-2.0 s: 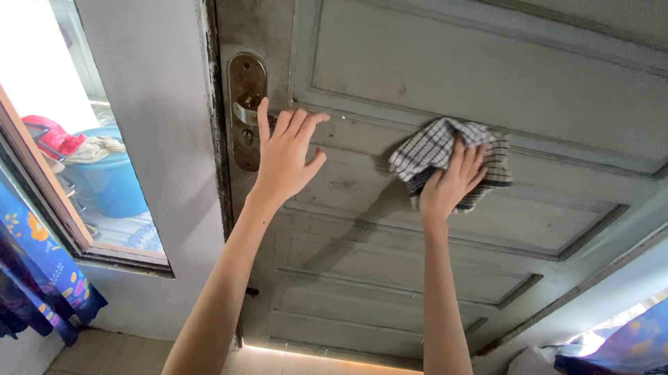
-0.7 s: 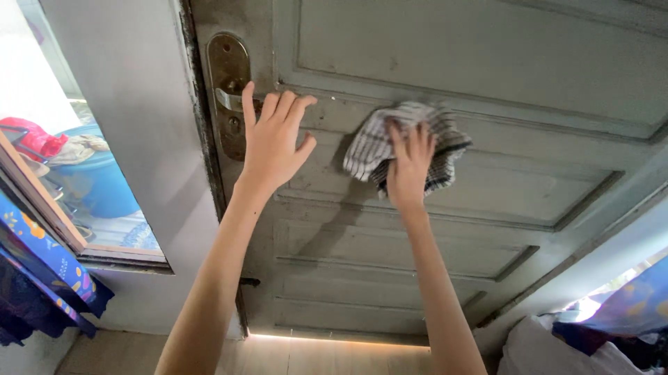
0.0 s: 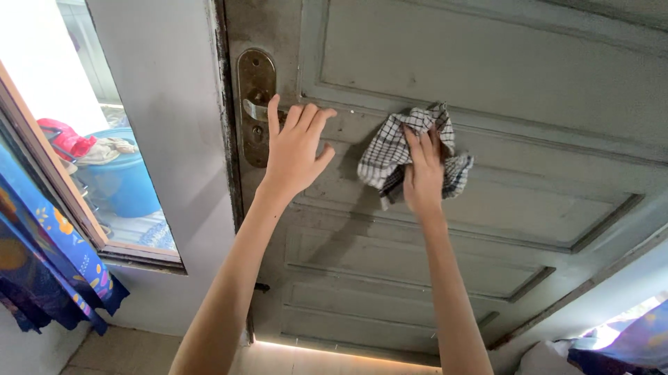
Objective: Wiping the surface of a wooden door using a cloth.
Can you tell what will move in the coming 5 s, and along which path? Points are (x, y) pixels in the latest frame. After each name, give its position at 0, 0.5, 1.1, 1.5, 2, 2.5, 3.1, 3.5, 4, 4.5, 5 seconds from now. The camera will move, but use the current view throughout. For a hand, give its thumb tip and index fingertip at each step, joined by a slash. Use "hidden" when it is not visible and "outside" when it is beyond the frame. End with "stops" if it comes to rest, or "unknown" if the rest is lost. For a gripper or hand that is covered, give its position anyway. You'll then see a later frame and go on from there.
black and white checkered cloth: (413, 153) (403, 168) (412, 171) (468, 177) (395, 161) (412, 160) (450, 126) (433, 119) (455, 117) (432, 170) (417, 160)
left hand: (327, 143)/(330, 114) (325, 142)/(327, 114) (325, 144)/(327, 125) (325, 144)/(328, 126) (323, 141)/(326, 127) (325, 139)/(327, 124) (320, 140)/(321, 95) (319, 136)/(322, 105) (323, 130)/(318, 120) (324, 135)/(318, 111) (324, 131)/(318, 120)
right hand: (415, 164)/(407, 130) (408, 171)/(408, 148) (414, 174)/(410, 153) (466, 183)/(485, 155) (391, 169)/(388, 141) (409, 160)/(410, 131) (445, 128)/(454, 98) (430, 118)/(430, 88) (448, 115)/(464, 81) (422, 174)/(432, 148) (419, 162)/(422, 132)

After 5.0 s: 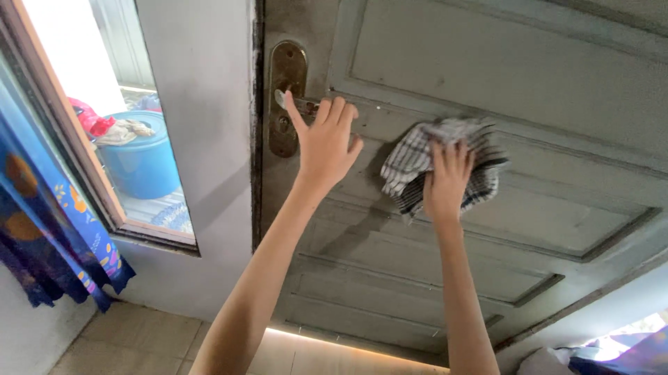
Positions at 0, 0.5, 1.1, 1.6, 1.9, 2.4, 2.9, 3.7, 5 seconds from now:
black and white checkered cloth: (440, 167) (471, 176) (469, 175) (457, 173) (412, 172) (422, 166) (431, 175) (432, 168) (445, 175)
right hand: (442, 169)/(449, 140) (472, 180)/(492, 156) (468, 178)/(493, 154) (454, 178)/(472, 153) (412, 178)/(413, 149) (426, 170)/(432, 141) (435, 174)/(444, 152) (430, 174)/(428, 146) (441, 179)/(446, 151)

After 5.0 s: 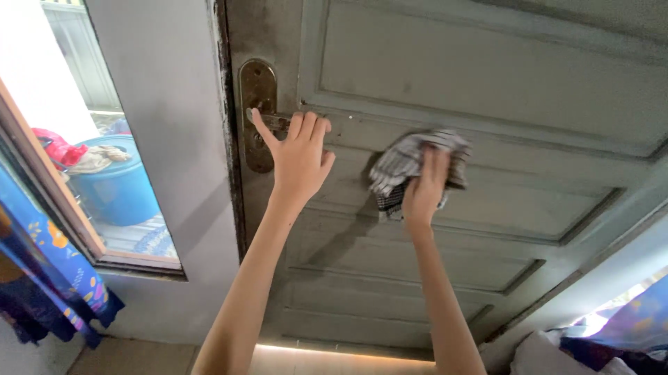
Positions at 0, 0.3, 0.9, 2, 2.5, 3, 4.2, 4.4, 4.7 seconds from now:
black and white checkered cloth: (419, 172) (395, 178) (400, 175) (406, 183) (439, 177) (408, 182) (389, 171) (389, 171) (450, 162)
right hand: (416, 176)/(417, 148) (400, 178)/(401, 150) (404, 179)/(411, 150) (408, 185)/(415, 159) (440, 179)/(454, 151) (405, 182)/(397, 163) (376, 173)/(374, 151) (390, 177)/(382, 163) (442, 159)/(456, 142)

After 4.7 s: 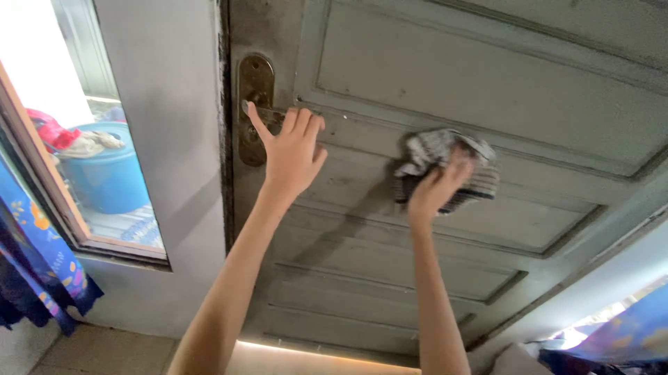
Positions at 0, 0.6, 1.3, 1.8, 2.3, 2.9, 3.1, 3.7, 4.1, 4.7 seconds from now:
black and white checkered cloth: (447, 170) (422, 168) (413, 173) (436, 168) (432, 167) (416, 174) (435, 174) (441, 173) (391, 179) (437, 180)
right hand: (439, 166)/(454, 150) (419, 170)/(423, 144) (410, 173)/(411, 147) (432, 168)/(441, 143) (431, 168)/(442, 142) (418, 173)/(423, 149) (432, 176)/(440, 150) (437, 175)/(449, 152) (390, 179)/(393, 155) (435, 179)/(447, 157)

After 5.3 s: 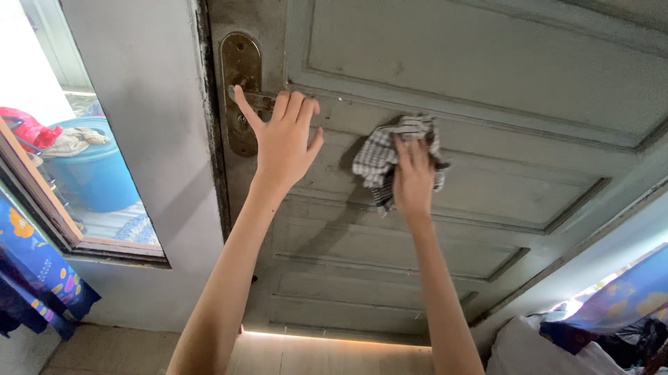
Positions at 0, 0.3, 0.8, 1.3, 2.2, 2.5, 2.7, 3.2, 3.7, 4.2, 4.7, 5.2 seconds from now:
black and white checkered cloth: (400, 161) (460, 173) (397, 160) (455, 162) (388, 155) (413, 153) (428, 157) (423, 155) (375, 162) (361, 172) (422, 161) (403, 158)
right hand: (402, 162)/(399, 136) (462, 169)/(477, 150) (396, 162)/(397, 133) (451, 159)/(466, 135) (385, 156)/(387, 131) (417, 152)/(423, 132) (424, 156)/(435, 134) (420, 154)/(431, 131) (381, 165)/(376, 141) (368, 173)/(364, 149) (420, 161)/(428, 134) (402, 159)/(405, 135)

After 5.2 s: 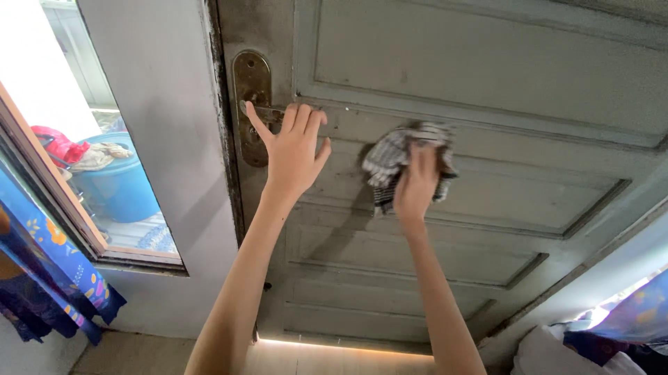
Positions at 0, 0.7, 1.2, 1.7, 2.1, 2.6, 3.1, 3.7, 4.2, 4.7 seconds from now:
black and white checkered cloth: (409, 167) (412, 166) (386, 171) (385, 171) (387, 171) (437, 167) (388, 171) (399, 176) (434, 172) (412, 164)
right hand: (409, 168)/(411, 144) (413, 169)/(415, 146) (384, 176)/(378, 151) (379, 176)/(372, 153) (381, 176)/(374, 153) (435, 166)/(442, 142) (387, 173)/(379, 150) (397, 176)/(398, 151) (429, 171)/(437, 145) (414, 164)/(414, 140)

